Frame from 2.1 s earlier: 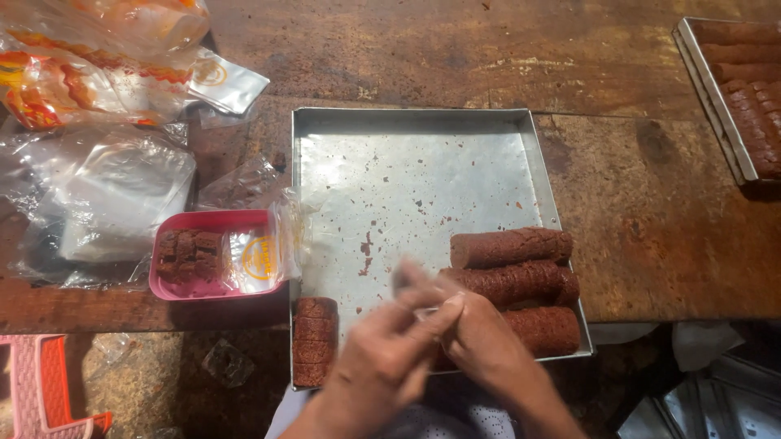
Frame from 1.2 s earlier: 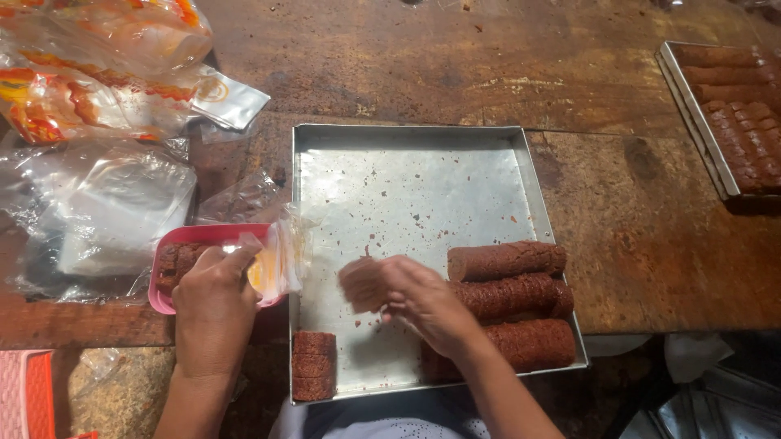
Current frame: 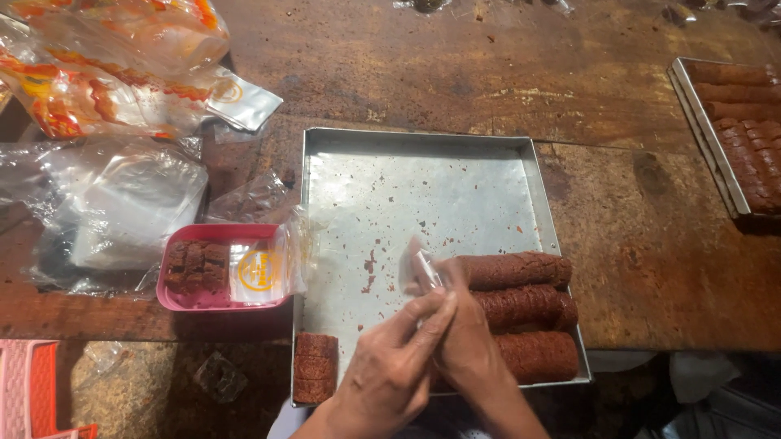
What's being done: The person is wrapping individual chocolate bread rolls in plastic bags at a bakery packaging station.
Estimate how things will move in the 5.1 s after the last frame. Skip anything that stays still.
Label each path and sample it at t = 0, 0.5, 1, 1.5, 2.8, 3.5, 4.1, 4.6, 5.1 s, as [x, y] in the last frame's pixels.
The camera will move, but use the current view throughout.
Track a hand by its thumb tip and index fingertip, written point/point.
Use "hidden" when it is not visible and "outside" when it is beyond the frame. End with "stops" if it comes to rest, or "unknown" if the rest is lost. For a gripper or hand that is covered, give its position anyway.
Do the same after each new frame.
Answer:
chocolate roll slice: [316, 345] [316, 345] [369, 289] [399, 312] hidden hidden hidden hidden hidden
chocolate roll slice: [315, 368] [315, 368] [315, 368] [315, 368] [315, 368] [410, 295] [415, 313] [409, 285] hidden
chocolate roll slice: [314, 391] [314, 391] [314, 391] [314, 391] [314, 391] [396, 306] hidden hidden [359, 340]
clear plastic bag with yellow logo: [257, 270] [285, 258] [281, 260] [328, 266] hidden hidden hidden hidden hidden
clear plastic bag with yellow logo: hidden hidden hidden [257, 273] [285, 260] [304, 237] [365, 249] [402, 260] [488, 35]
clear plastic bag with yellow logo: hidden hidden hidden hidden hidden [257, 270] [257, 270] [257, 270] [280, 266]
left hand: [418, 341]/[448, 298] [283, 271]/[275, 235] [247, 277]/[269, 241] [365, 321]/[382, 266] [279, 269]/[270, 237] [320, 279]/[334, 231] [378, 308]/[395, 259] [407, 319]/[431, 274] [266, 252]/[257, 229]
right hand: [427, 297]/[414, 286] [317, 351]/[322, 324] [388, 289]/[371, 284] [396, 346]/[403, 311] [332, 359]/[331, 323] [420, 319]/[420, 277] [416, 337]/[418, 284] [405, 308]/[410, 276] [494, 196]/[492, 167]

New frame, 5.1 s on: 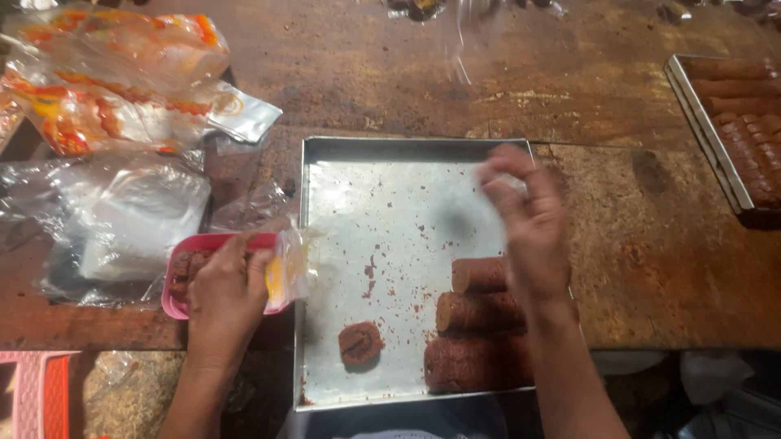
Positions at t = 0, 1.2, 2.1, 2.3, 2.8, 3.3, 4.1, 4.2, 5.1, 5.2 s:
chocolate roll slice: [360, 344] [405, 283] hidden hidden hidden hidden hidden hidden hidden hidden
chocolate roll slice: [464, 274] [464, 274] [439, 274] [434, 284] [421, 295] [424, 288] hidden hidden hidden hidden
chocolate roll slice: [449, 312] [449, 312] [449, 312] hidden hidden hidden [429, 307] [431, 305] [419, 276] [438, 280]
clear plastic bag with yellow logo: [281, 272] [401, 267] hidden hidden hidden hidden hidden hidden hidden hidden
clear plastic bag with yellow logo: hidden [257, 275] [282, 268] [286, 263] [376, 268] [432, 283] hidden hidden hidden hidden
clear plastic bag with yellow logo: hidden hidden hidden hidden [262, 275] [262, 275] [285, 268] [280, 267] [414, 264] [438, 275]
left hand: [267, 258]/[258, 236] [416, 334]/[431, 293] [270, 278]/[255, 268] [272, 284]/[281, 251] [392, 325]/[412, 263] [426, 359]/[459, 321] [278, 269]/[255, 271] [268, 273]/[273, 255] [420, 335]/[437, 285] [428, 358]/[461, 311]
right hand: [485, 198]/[483, 170] [408, 326]/[420, 273] [446, 284]/[449, 262] [446, 289]/[447, 262] [418, 323]/[432, 286] [437, 309]/[424, 290] [435, 315]/[447, 299] [445, 305]/[450, 284] [423, 308]/[422, 274] [427, 291]/[435, 282]

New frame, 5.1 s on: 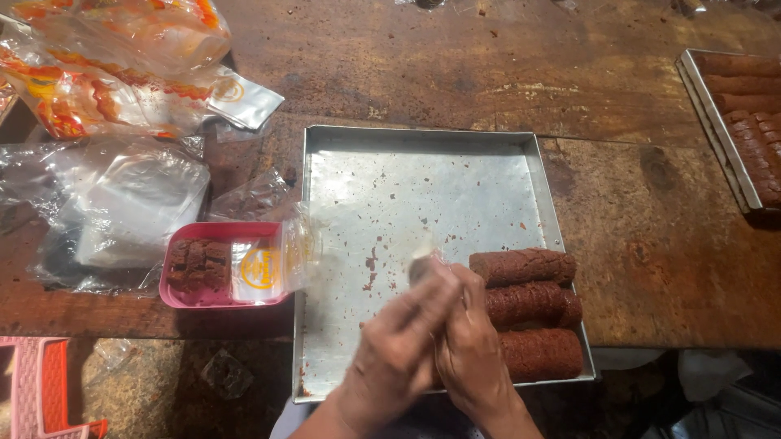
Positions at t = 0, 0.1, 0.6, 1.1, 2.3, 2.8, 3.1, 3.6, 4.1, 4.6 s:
chocolate roll slice: [425, 271] [443, 275] hidden hidden hidden hidden hidden hidden hidden hidden
chocolate roll slice: hidden hidden [467, 308] [439, 311] [526, 230] hidden hidden hidden hidden hidden
chocolate roll slice: [482, 268] [482, 268] [482, 268] [482, 268] [482, 268] [457, 271] [427, 313] [428, 280] hidden hidden
chocolate roll slice: hidden hidden hidden hidden hidden hidden [495, 268] [495, 268] [495, 268] [470, 264]
clear plastic bag with yellow logo: [421, 259] [445, 270] hidden hidden hidden hidden hidden hidden hidden hidden
clear plastic bag with yellow logo: [260, 268] [260, 268] [286, 253] [291, 249] [544, 230] hidden hidden hidden hidden hidden
clear plastic bag with yellow logo: hidden hidden hidden hidden [292, 253] [285, 259] [319, 249] [434, 274] hidden hidden
clear plastic bag with yellow logo: hidden hidden hidden hidden hidden hidden [261, 267] [261, 267] [290, 252] [279, 261]
left hand: [424, 331]/[444, 281] [432, 354]/[468, 308] [281, 274]/[266, 233] [268, 265]/[276, 240] [279, 283]/[296, 237] [265, 270]/[254, 267] [337, 300]/[358, 260] [439, 338]/[455, 300] [276, 256]/[264, 225] [253, 269]/[266, 242]
right hand: [427, 303]/[428, 269] [432, 287]/[440, 277] [456, 283]/[479, 288] [450, 311]/[444, 283] [527, 267]/[522, 253] [462, 287]/[470, 267] [447, 334]/[429, 294] [430, 311]/[438, 266] [507, 232]/[523, 234] [473, 276]/[490, 246]

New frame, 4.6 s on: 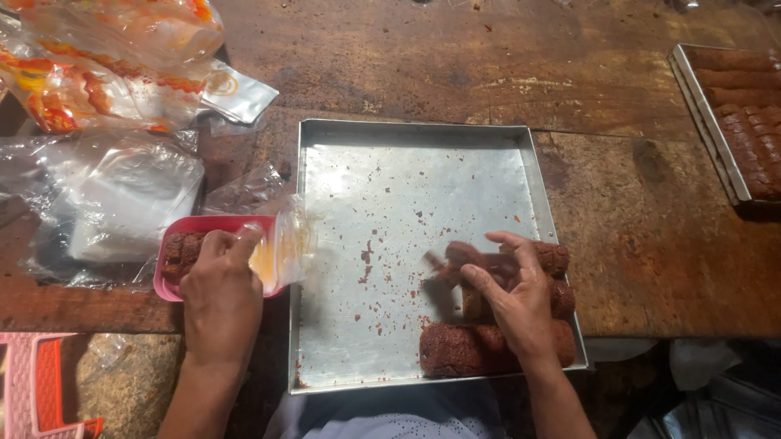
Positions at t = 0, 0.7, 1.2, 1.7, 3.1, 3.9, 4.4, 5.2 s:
chocolate roll slice: [464, 256] [428, 294] hidden hidden hidden hidden hidden hidden
chocolate roll slice: [439, 267] [397, 313] [364, 350] [360, 343] hidden hidden hidden hidden
chocolate roll slice: hidden [514, 258] [514, 258] [514, 258] [513, 254] [427, 282] [490, 282] hidden
chocolate roll slice: hidden [537, 251] [537, 251] [537, 251] [537, 251] [537, 251] [537, 251] [491, 262]
clear plastic bag with yellow logo: [273, 256] [403, 254] hidden hidden hidden hidden hidden hidden
clear plastic bag with yellow logo: hidden [254, 265] [287, 254] [274, 259] hidden hidden hidden hidden
clear plastic bag with yellow logo: hidden hidden hidden hidden [281, 252] [382, 255] [494, 278] hidden
left hand: [248, 264]/[260, 237] [422, 316]/[438, 260] [260, 261]/[257, 213] [255, 263]/[261, 241] [266, 268]/[258, 232] [402, 309]/[413, 252] [364, 287]/[381, 253] [248, 252]/[236, 243]
right hand: [467, 270]/[484, 240] [425, 311]/[426, 284] [513, 196]/[524, 155] [364, 356]/[357, 307] [504, 262]/[534, 268] [419, 314]/[429, 273] [515, 283]/[503, 292] [509, 266]/[497, 244]

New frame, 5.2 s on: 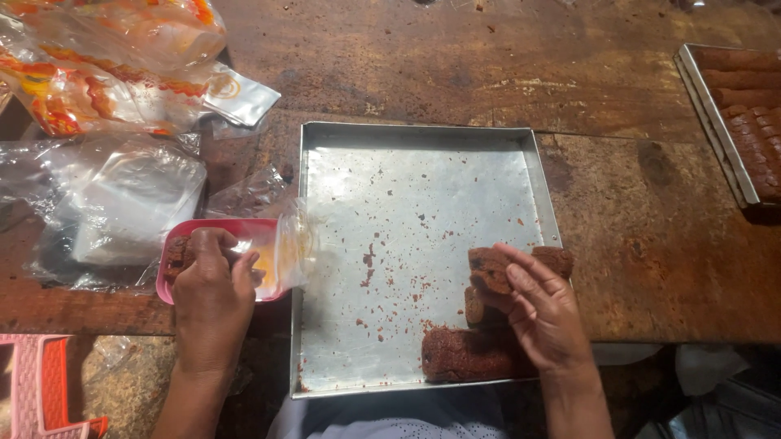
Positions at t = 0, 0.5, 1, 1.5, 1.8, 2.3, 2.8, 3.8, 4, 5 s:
chocolate roll slice: [492, 270] [419, 311] [428, 294] [500, 300] hidden hidden hidden hidden hidden hidden
chocolate roll slice: [554, 261] [554, 261] [554, 261] [551, 261] [550, 260] [475, 270] [412, 273] hidden hidden hidden
chocolate roll slice: [476, 305] [476, 305] [476, 305] [476, 305] [476, 305] hidden hidden [457, 296] [436, 319] [444, 341]
clear plastic bag with yellow logo: [271, 260] [323, 248] [401, 280] [501, 300] hidden hidden hidden hidden hidden hidden
clear plastic bag with yellow logo: hidden [259, 266] [259, 266] [259, 266] [286, 251] [284, 245] [402, 253] hidden hidden hidden
clear plastic bag with yellow logo: hidden hidden hidden hidden hidden hidden [254, 263] [271, 261] [302, 244] [437, 334]
left hand: [248, 257]/[237, 247] [340, 277]/[355, 272] [406, 318]/[419, 261] [330, 285]/[350, 251] [271, 266]/[248, 218] [283, 293]/[310, 244] [414, 322]/[436, 267] [252, 276]/[265, 244] [325, 300]/[342, 261] [393, 347]/[432, 319]
right hand: [511, 271]/[499, 248] [440, 333]/[419, 283] [422, 319]/[438, 285] [526, 299]/[494, 284] [543, 244]/[574, 250] [489, 288]/[477, 249] [425, 307]/[430, 263] [452, 310]/[460, 289] [454, 322]/[435, 293] [431, 319]/[435, 335]

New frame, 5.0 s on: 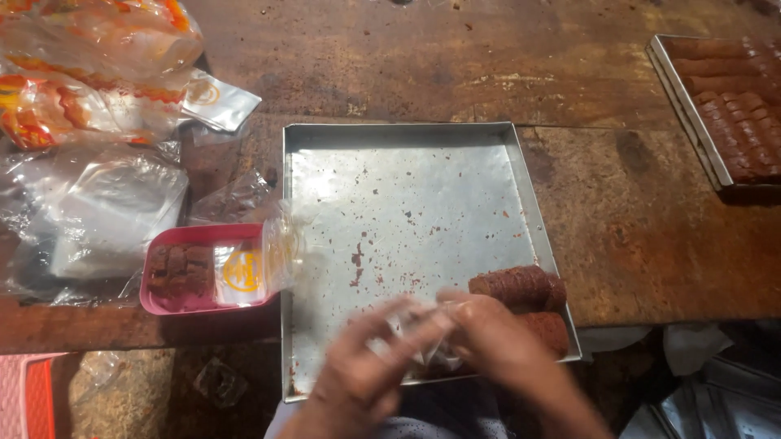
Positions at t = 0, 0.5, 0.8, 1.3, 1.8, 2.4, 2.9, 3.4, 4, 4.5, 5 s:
chocolate roll slice: [482, 288] [482, 288] [478, 291] [422, 300] [414, 288] [410, 278] hidden hidden hidden hidden hidden
chocolate roll slice: hidden hidden hidden [492, 288] [492, 288] [492, 288] [492, 288] [469, 285] [420, 289] [400, 305] [510, 265]
clear plastic bag with yellow logo: [242, 271] [270, 259] [263, 263] [336, 237] [368, 257] [413, 277] [534, 23] hidden hidden hidden hidden
clear plastic bag with yellow logo: hidden hidden hidden [239, 268] [239, 268] [239, 268] [274, 254] [267, 259] [379, 262] [382, 254] [503, 259]
clear plastic bag with yellow logo: hidden hidden hidden hidden hidden hidden hidden hidden [235, 268] [235, 268] [268, 252]
left hand: [383, 348]/[420, 318] [245, 283]/[243, 258] [249, 281]/[251, 260] [348, 298]/[368, 252] [399, 316]/[416, 256] [410, 338]/[436, 298] [255, 265]/[233, 226] [255, 287]/[265, 251] [397, 316]/[406, 258] [388, 321]/[408, 273] [277, 266]/[273, 240]
right hand: [420, 318]/[425, 334] [468, 297]/[501, 301] [465, 307]/[484, 278] [443, 316]/[430, 279] [424, 321]/[428, 287] [394, 309]/[395, 269] [574, 175]/[567, 145] [469, 297]/[480, 264] [404, 316]/[433, 278] [402, 319]/[393, 278] [530, 266]/[507, 274]

